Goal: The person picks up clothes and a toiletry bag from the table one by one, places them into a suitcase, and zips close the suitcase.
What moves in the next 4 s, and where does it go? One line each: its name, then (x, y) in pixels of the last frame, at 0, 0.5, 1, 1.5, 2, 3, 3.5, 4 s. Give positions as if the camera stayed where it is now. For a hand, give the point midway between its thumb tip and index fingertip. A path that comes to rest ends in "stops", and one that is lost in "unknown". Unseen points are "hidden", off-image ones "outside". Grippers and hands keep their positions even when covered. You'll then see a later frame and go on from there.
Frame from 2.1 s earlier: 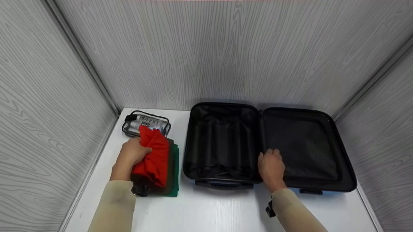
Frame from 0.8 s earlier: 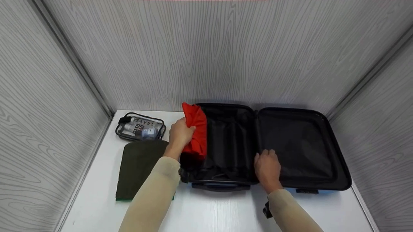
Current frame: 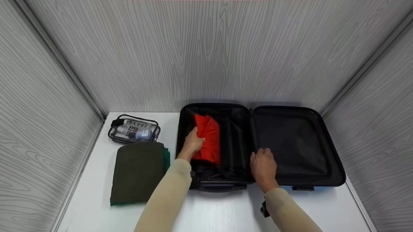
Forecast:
left hand: (198, 128) (194, 135) (200, 152) (196, 152) (191, 145) (125, 162) (115, 171) (120, 169)

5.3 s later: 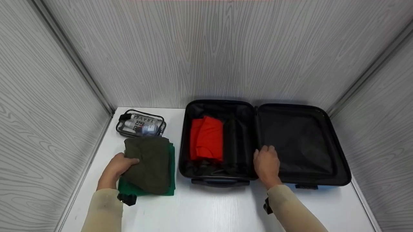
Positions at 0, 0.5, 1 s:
left hand: (130, 156) (130, 157) (135, 148)

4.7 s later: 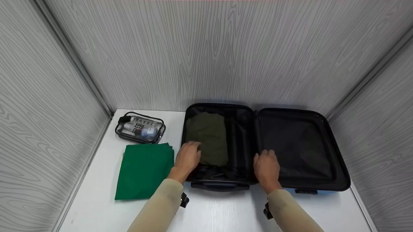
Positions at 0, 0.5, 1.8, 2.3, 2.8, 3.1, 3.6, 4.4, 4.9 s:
left hand: (198, 144) (187, 142) (132, 161) (125, 164) (125, 167) (127, 161) (133, 159) (129, 159) (133, 157)

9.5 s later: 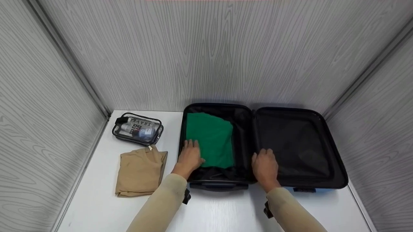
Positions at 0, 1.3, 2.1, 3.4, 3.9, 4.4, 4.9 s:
tan folded garment: (141, 171) (141, 171) (141, 171) (153, 177) (152, 174) (150, 171) (149, 165)
left hand: (198, 146) (164, 140) (135, 160) (132, 168) (133, 158) (133, 154) (137, 150)

